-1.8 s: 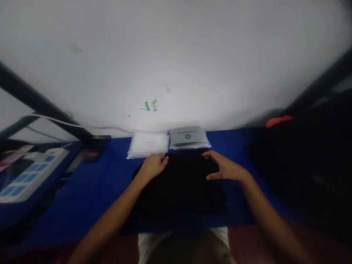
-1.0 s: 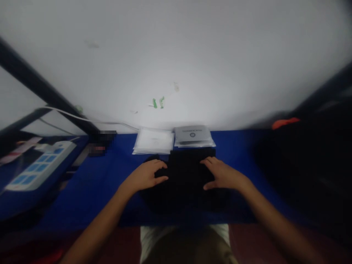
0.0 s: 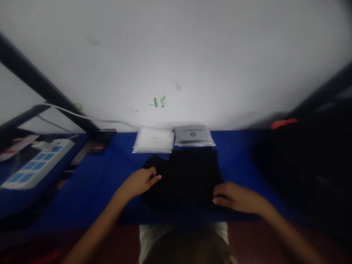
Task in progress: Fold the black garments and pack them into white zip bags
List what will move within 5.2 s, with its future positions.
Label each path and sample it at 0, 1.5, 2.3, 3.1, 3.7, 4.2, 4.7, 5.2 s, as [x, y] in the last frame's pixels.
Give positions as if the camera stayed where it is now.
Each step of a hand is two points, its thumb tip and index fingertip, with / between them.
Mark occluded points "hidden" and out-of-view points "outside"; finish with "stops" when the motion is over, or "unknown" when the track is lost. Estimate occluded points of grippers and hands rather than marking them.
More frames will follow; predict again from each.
frosted white Rockbros zip bag: [193, 134] [204, 129] [203, 190] [170, 165] [188, 178] [191, 164] [196, 143] [182, 138]
black fabric garment: [184, 180] [174, 195] stops
black fabric garment: hidden hidden [205, 189] [172, 166] [189, 179] [195, 165] [201, 149] [191, 156]
left hand: [160, 178]/[154, 181] [175, 158]/[170, 161] [196, 155]/[192, 163] [161, 141]/[159, 148] [179, 149]/[175, 158] [175, 143]/[173, 146] [178, 155]/[174, 156] [175, 151]/[173, 152]
right hand: [215, 201]/[217, 205] [227, 128]/[225, 130] [198, 155]/[198, 157] [197, 163]/[199, 169] [196, 174]/[191, 170] [199, 164]/[194, 160] [204, 150]/[202, 147] [199, 157]/[196, 153]

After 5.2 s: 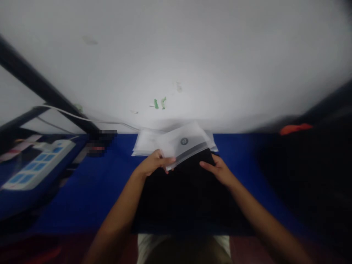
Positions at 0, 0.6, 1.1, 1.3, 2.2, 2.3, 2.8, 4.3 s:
frosted white Rockbros zip bag: [183, 143] [156, 140] stops
black fabric garment: [193, 161] [192, 177] [196, 180] [196, 182] [199, 186] [199, 185] [185, 183] [179, 189]
left hand: [175, 157]/[174, 157] [143, 142]/[139, 143] [188, 168]/[188, 164] [190, 177]/[190, 169] [229, 201]/[212, 186] [227, 199]/[214, 187] [171, 170]/[170, 172] [151, 178]/[149, 171]
right hand: [200, 163]/[198, 158] [202, 178]/[197, 172] [207, 181]/[198, 173] [207, 179]/[202, 174] [200, 167]/[197, 169] [200, 167]/[197, 169] [206, 176]/[198, 166] [204, 174]/[203, 165]

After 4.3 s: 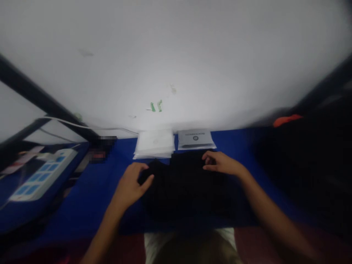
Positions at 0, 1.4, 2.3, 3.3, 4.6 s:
frosted white Rockbros zip bag: [196, 139] [196, 139] [196, 139] [195, 137] [201, 189]
black fabric garment: [181, 187] [187, 189] [176, 206] stops
black fabric garment: hidden hidden hidden [195, 138] [202, 188]
left hand: [153, 178]/[150, 172] [172, 171]/[170, 173] [167, 218]/[167, 211] unknown
right hand: [204, 170]/[202, 162] [205, 178]/[203, 170] [202, 196]/[204, 193] [212, 140]/[215, 138] [186, 152]/[189, 155]

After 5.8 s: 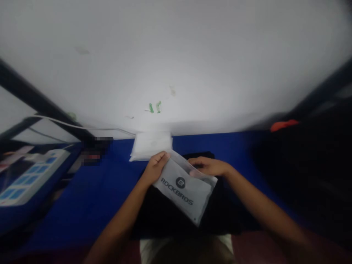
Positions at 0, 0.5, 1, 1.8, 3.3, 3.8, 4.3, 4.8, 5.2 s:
frosted white Rockbros zip bag: [182, 187] [183, 172] [182, 144] [158, 135] [153, 144] stops
black fabric garment: [183, 187] [187, 172] [192, 152] [190, 177] [204, 185] [180, 185] [184, 192] [186, 193] [187, 190]
left hand: [171, 154]/[168, 163] [159, 149]/[163, 154] [164, 156]/[160, 158] [144, 145]/[141, 147] [223, 197]/[214, 182] [152, 181]/[155, 171] [158, 190]/[160, 177] [172, 168]/[171, 171] [171, 167]/[167, 166]
right hand: [190, 175]/[185, 173] [190, 166]/[184, 162] [198, 151]/[195, 147] [201, 176]/[195, 172] [212, 164]/[207, 165] [219, 187]/[211, 174] [213, 187]/[209, 172] [219, 177]/[213, 174] [213, 161]/[214, 157]

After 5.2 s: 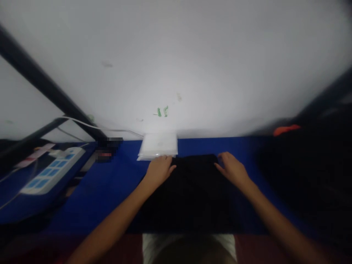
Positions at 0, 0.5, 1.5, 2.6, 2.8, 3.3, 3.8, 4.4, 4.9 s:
left hand: [175, 167]/[171, 166] [171, 192]/[171, 191] [176, 191]/[179, 172] [189, 172]/[190, 159] [189, 172]/[189, 159] [186, 168]/[188, 161] [184, 165]/[184, 164] [182, 164]/[181, 160] [182, 164]/[181, 159]
right hand: [215, 163]/[216, 160] [219, 190]/[218, 187] [200, 179]/[202, 162] [200, 158]/[204, 163] [199, 158]/[203, 163] [205, 156]/[204, 155] [205, 155]/[204, 156] [209, 153]/[210, 153] [209, 153]/[210, 154]

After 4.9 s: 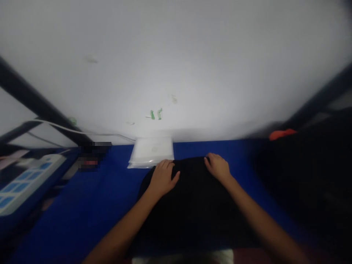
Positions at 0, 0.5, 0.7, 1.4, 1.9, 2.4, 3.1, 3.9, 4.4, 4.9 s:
left hand: [178, 172]/[177, 166] [178, 171]/[177, 166] [178, 171]/[177, 166] [172, 196]/[171, 194] [151, 225]/[154, 226] [154, 182]/[154, 182] [174, 166]/[174, 163] [148, 196]/[142, 193] [153, 188]/[151, 182] [145, 169]/[143, 163]
right hand: [206, 159]/[207, 159] [206, 159]/[207, 159] [206, 159]/[206, 159] [210, 179]/[209, 172] [235, 227]/[232, 221] [222, 181]/[221, 179] [214, 161]/[212, 158] [226, 199]/[224, 198] [193, 205]/[191, 187] [212, 189]/[209, 179]

